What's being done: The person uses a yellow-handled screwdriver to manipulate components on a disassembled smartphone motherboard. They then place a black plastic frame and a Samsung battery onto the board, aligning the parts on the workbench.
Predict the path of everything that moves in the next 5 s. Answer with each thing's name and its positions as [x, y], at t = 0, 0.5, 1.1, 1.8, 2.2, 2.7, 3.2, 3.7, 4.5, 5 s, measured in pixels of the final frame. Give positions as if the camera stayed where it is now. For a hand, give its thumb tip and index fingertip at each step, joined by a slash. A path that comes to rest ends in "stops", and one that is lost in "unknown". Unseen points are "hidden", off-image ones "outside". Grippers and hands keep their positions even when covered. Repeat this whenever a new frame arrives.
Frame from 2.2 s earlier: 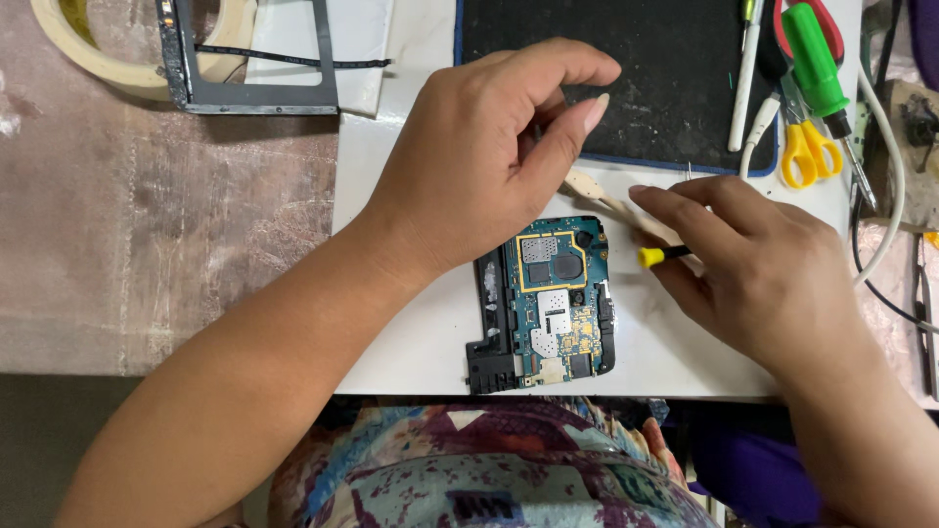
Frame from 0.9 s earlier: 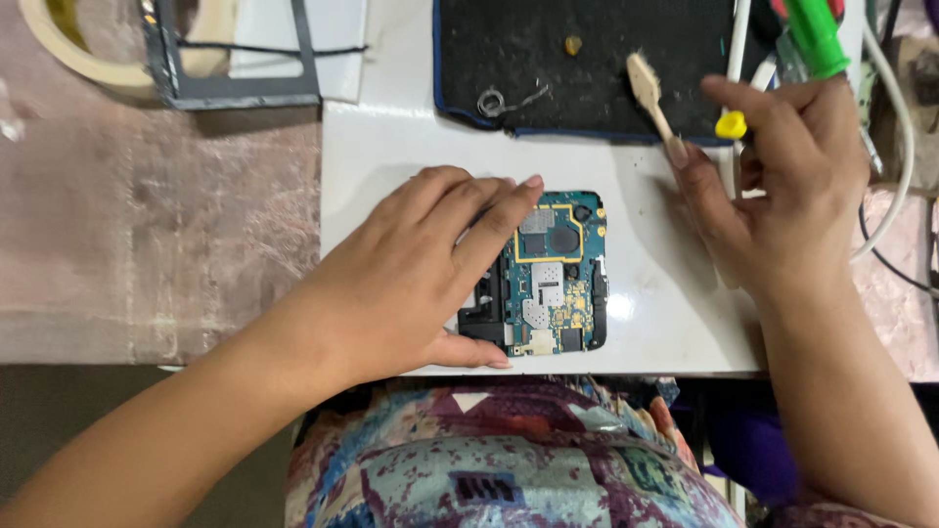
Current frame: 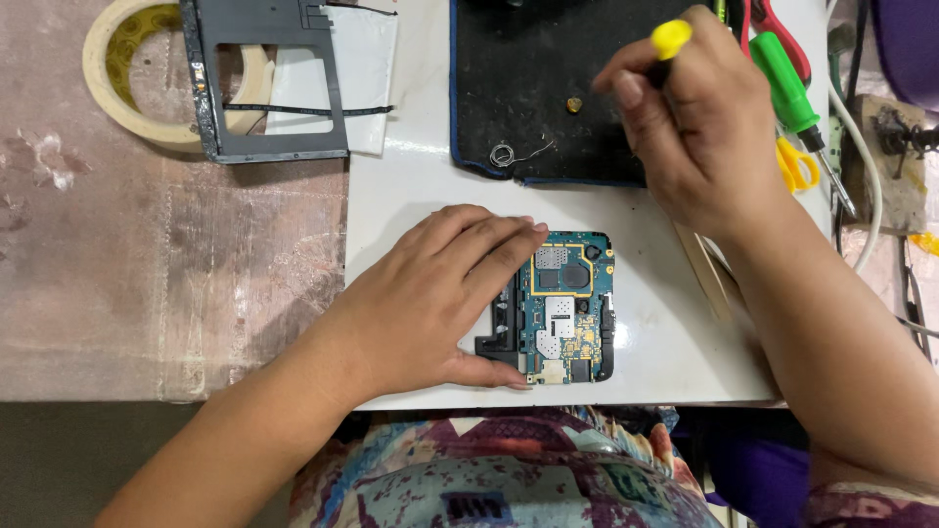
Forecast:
yellow-capped black screwdriver: [662, 66] [574, 105] [598, 143] [552, 261] [619, 209] [630, 189] [684, 202] [716, 199] [672, 207] [668, 219]
left hand: [522, 401]/[531, 229] [521, 394]/[532, 214] [533, 366]/[524, 201] [507, 300]/[506, 225] [510, 286]/[498, 264] [511, 263]/[510, 257] [560, 176]/[550, 152] [554, 229]/[575, 191] [545, 228]/[577, 174] [540, 232]/[579, 167]
right hand: [624, 86]/[622, 88] [562, 132]/[566, 112] [586, 167]/[591, 140] [563, 265]/[542, 247] [593, 207]/[582, 194] [597, 194]/[595, 182] [705, 170]/[668, 173] [741, 208]/[716, 182] [672, 211]/[666, 200] [675, 215]/[672, 210]

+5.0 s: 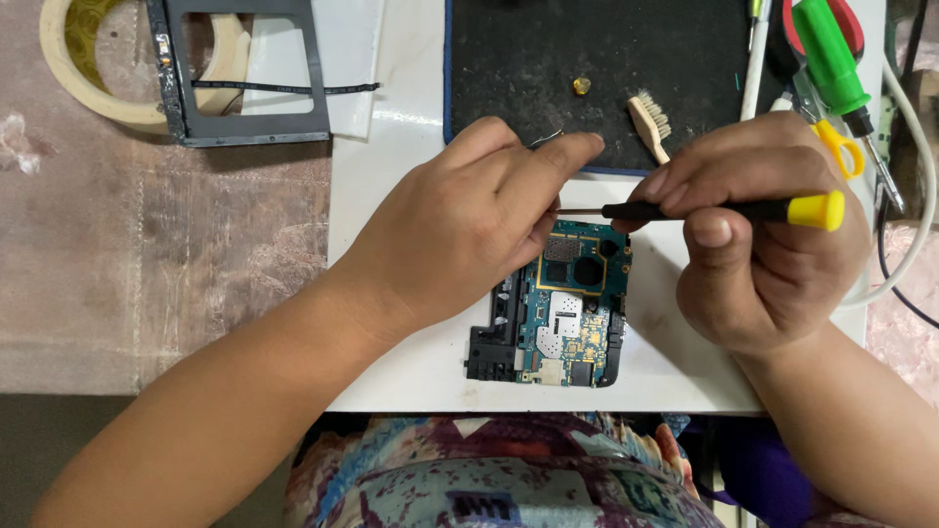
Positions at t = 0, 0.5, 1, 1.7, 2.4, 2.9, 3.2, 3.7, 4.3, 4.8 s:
yellow-capped black screwdriver: [698, 211] [691, 210] [700, 188] [658, 196] [642, 227] [633, 248] [617, 215] [630, 181] [599, 186] [610, 196]
left hand: [546, 217]/[593, 143] [546, 212]/[591, 128] [552, 210]/[589, 103] [543, 216]/[593, 120] [542, 208]/[591, 119] [545, 206]/[598, 124] [537, 204]/[579, 137] [516, 230]/[527, 203] [513, 226]/[524, 197] [513, 228]/[517, 199]
right hand: [707, 209]/[703, 199] [693, 203]/[699, 188] [651, 205]/[781, 141] [608, 214]/[699, 143] [590, 228]/[673, 189] [593, 240]/[629, 213] [571, 229]/[630, 186] [586, 193]/[668, 131] [557, 198]/[636, 125] [575, 203]/[647, 139]

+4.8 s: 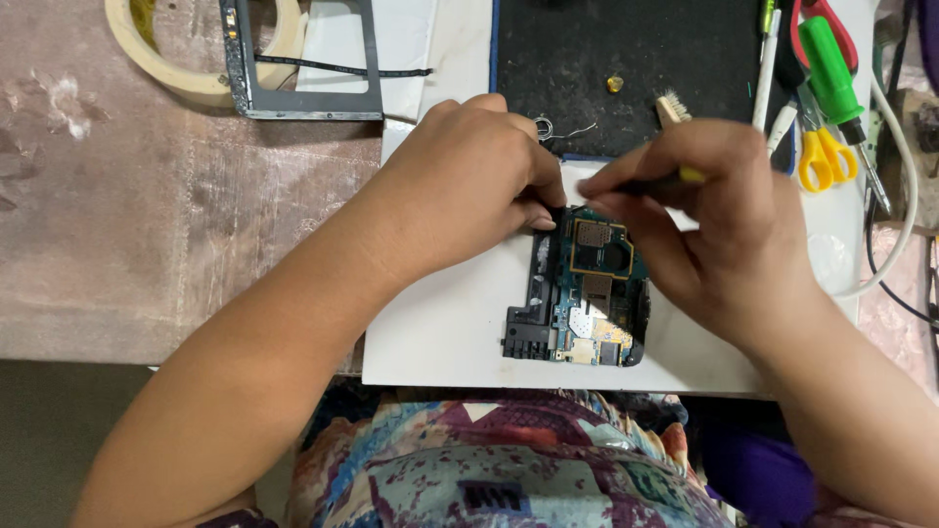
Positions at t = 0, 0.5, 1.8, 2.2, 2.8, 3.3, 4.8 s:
yellow-capped black screwdriver: [640, 186] [656, 159] [647, 169] [668, 167] [660, 174] [651, 204] [652, 158]
left hand: [542, 222]/[547, 197] [544, 223]/[549, 200] [550, 228]/[555, 203] [547, 229]/[563, 200] [538, 229]/[566, 205] [538, 230]/[564, 209] [532, 232]/[551, 214]
right hand: [605, 196]/[677, 135] [625, 168]/[704, 115] [617, 186]/[669, 142] [648, 186]/[732, 72] [637, 190]/[702, 87] [631, 210]/[663, 167] [593, 205]/[635, 147]

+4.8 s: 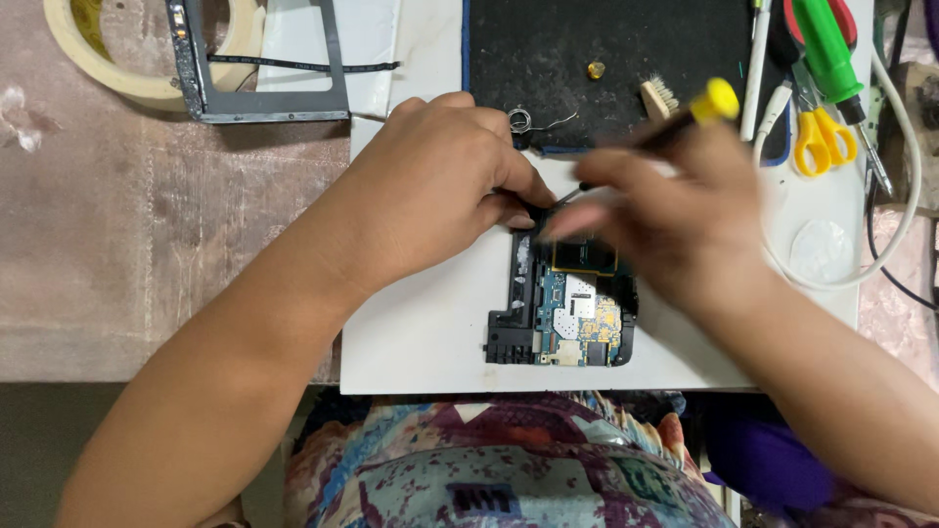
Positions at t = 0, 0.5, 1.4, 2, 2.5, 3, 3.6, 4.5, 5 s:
yellow-capped black screwdriver: [646, 144] [726, 91] [634, 165] [630, 171] [625, 180] [620, 177] [615, 190] [619, 193] [629, 178]
left hand: [518, 222]/[538, 202] [520, 224]/[540, 204] [527, 223]/[545, 205] [523, 225]/[540, 201] [596, 233]/[582, 173] [593, 222]/[570, 192] [587, 216]/[576, 193] [615, 223]/[619, 156] [575, 225]/[600, 178]
right hand: [582, 195]/[627, 132] [709, 131]/outside [595, 191]/[686, 110] [594, 197]/[682, 133] [633, 173]/[652, 142] [639, 160]/[653, 144] [647, 165]/[641, 146] [602, 208]/[639, 147] [654, 165]/[683, 123]

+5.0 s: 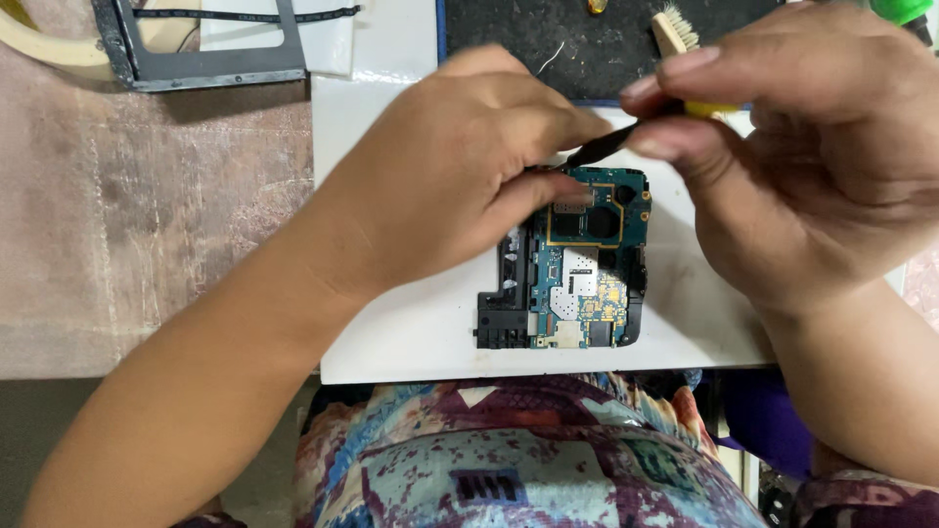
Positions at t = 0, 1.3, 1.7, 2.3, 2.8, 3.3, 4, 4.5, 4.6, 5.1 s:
yellow-capped black screwdriver: [624, 136] [634, 147] [627, 175] [701, 196] [655, 297] [637, 305] [616, 313] [592, 300] [599, 325] [584, 307]
left hand: [565, 192]/[592, 137] [536, 191]/[518, 169] [525, 197]/[515, 155] [536, 191]/[522, 181] [539, 313]/[532, 298] [516, 307]/[537, 287] [510, 311]/[535, 283] [494, 328]/[522, 287] [501, 328]/[524, 285] [512, 333]/[518, 291]
right hand: [653, 119]/[688, 64] [608, 177]/[643, 97] [601, 180]/[614, 137] [624, 206]/[625, 193] [643, 308]/[677, 258] [622, 313]/[656, 279] [601, 318]/[638, 291] [564, 341]/[602, 303] [577, 364]/[596, 325] [562, 350]/[579, 317]

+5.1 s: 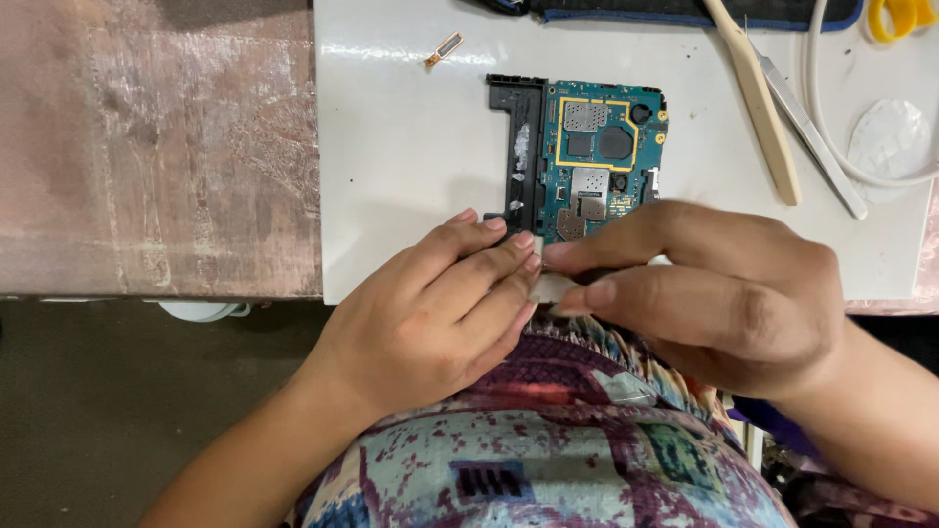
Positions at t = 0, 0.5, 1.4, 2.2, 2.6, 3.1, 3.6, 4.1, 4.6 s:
yellow-capped black screwdriver: [594, 274] [574, 273] [590, 325] [565, 327] [604, 310] [753, 94] [711, 112] [752, 120] [752, 120]
smartphone motherboard: [581, 173] [581, 173] [581, 173] [581, 173] [581, 173] [581, 173] [581, 173] [583, 187] [646, 168]
black plastic frame: outside outside outside outside outside outside outside [407, 192] [420, 190]
left hand: [520, 309]/[527, 266] [511, 304]/[525, 261] [498, 326]/[518, 283] [504, 331]/[524, 287] [505, 321]/[519, 277] [281, 72]/outside [223, 35]/outside [405, 313]/[420, 258] [411, 305]/[426, 251]
right hand: [571, 321]/[589, 282] [552, 296]/[609, 265] [580, 340]/[617, 333] [555, 355]/[598, 339] [567, 304]/[652, 294] [784, 127]/[799, 140] [734, 162]/[737, 133] [576, 318]/[602, 107] [627, 276]/[680, 89]

